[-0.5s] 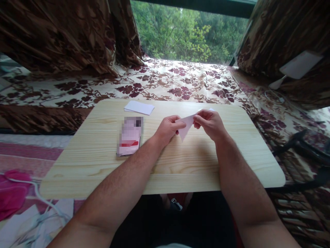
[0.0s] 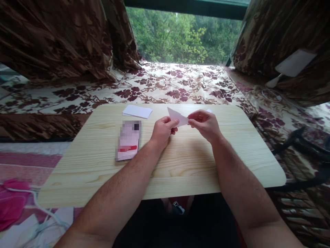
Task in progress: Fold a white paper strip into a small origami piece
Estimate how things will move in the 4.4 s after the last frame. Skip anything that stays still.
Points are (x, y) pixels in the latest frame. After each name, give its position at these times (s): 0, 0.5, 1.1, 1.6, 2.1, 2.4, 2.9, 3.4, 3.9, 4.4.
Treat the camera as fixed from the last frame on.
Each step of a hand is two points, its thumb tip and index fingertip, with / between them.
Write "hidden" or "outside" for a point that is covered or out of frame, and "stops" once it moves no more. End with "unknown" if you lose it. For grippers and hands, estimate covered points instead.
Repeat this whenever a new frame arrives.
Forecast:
white folded origami paper: (178, 118) (179, 118) (180, 125) (178, 124) (177, 123) (177, 123) (180, 127) stops
left hand: (180, 120)/(178, 122) (182, 121)/(180, 122) (182, 121)/(182, 122) (182, 121)/(181, 121) (181, 120)/(179, 121) (183, 121)/(181, 122) (186, 123)/(184, 125) stops
right hand: (188, 120)/(190, 118) (187, 122)/(188, 118) (187, 124)/(187, 120) (185, 124)/(182, 119) (186, 123)/(183, 118) (185, 123)/(185, 121) (185, 123)/(187, 124) stops

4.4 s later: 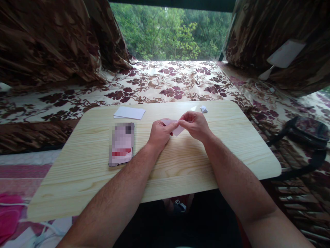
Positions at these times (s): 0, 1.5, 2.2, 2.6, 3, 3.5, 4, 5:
white folded origami paper: (175, 127) (176, 128) (171, 120) (170, 119) (170, 120) (168, 119) (169, 119) (171, 120)
left hand: (180, 123)/(178, 126) (179, 123)/(177, 127) (171, 118)/(170, 123) (169, 117)/(169, 123) (169, 117)/(169, 122) (166, 116)/(166, 120) (168, 116)/(169, 121) (171, 116)/(170, 122)
right hand: (179, 122)/(180, 123) (180, 122)/(181, 123) (170, 122)/(171, 126) (168, 123)/(171, 128) (167, 124)/(172, 128) (163, 127)/(170, 132) (168, 125)/(171, 130) (174, 120)/(183, 123)

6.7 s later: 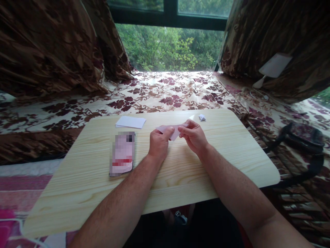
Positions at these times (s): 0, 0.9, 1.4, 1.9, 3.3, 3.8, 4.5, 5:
left hand: (174, 128)/(173, 132) (173, 127)/(173, 131) (168, 125)/(168, 132) (173, 128)/(171, 133) (175, 132)/(173, 135) (174, 132)/(174, 131) (168, 125)/(167, 129) (171, 129)/(171, 131)
right hand: (178, 128)/(186, 130) (179, 124)/(180, 131) (174, 130)/(176, 134) (173, 133)/(177, 136) (178, 128)/(181, 131) (178, 128)/(181, 132) (177, 130)/(175, 127) (177, 132)/(174, 130)

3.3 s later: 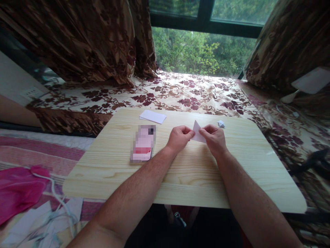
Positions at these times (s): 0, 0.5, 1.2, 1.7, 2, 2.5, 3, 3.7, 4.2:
left hand: (196, 132)/(192, 135) (195, 132)/(193, 132) (191, 125)/(188, 128) (192, 129)/(191, 131) (194, 130)/(193, 131) (196, 130)/(194, 130) (199, 132)/(195, 130) (198, 131)/(194, 133) (199, 132)/(195, 136)
right hand: (199, 129)/(201, 133) (199, 129)/(200, 133) (198, 131)/(197, 128) (198, 133)/(195, 130) (195, 132)/(195, 131) (195, 132)/(196, 131) (201, 128)/(201, 129) (197, 131)/(199, 129) (198, 133)/(200, 132)

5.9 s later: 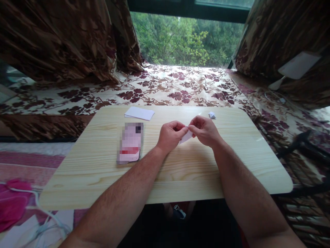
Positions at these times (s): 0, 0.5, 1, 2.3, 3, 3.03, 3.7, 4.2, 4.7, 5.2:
white folded origami paper: (186, 136) (186, 136) (186, 136) (183, 132) (183, 131) (183, 131) (182, 131) (181, 130) stops
left hand: (190, 128)/(186, 131) (190, 128)/(186, 131) (190, 128)/(186, 131) (184, 123)/(181, 126) (184, 123)/(180, 126) (184, 123)/(181, 126) (183, 122)/(179, 126) stops

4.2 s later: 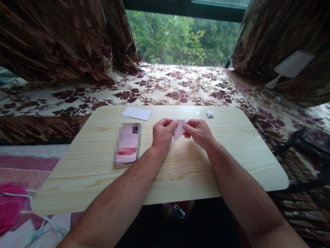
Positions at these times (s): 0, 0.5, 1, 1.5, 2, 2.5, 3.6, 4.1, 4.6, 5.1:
white folded origami paper: (179, 130) (177, 128) (179, 128) (179, 128) (189, 136) (188, 138) (185, 137) stops
left hand: (179, 121)/(176, 124) (177, 120)/(174, 124) (179, 120)/(175, 123) (179, 121)/(175, 124) (182, 129)/(180, 131) (185, 130)/(181, 134) (184, 128)/(179, 132) stops

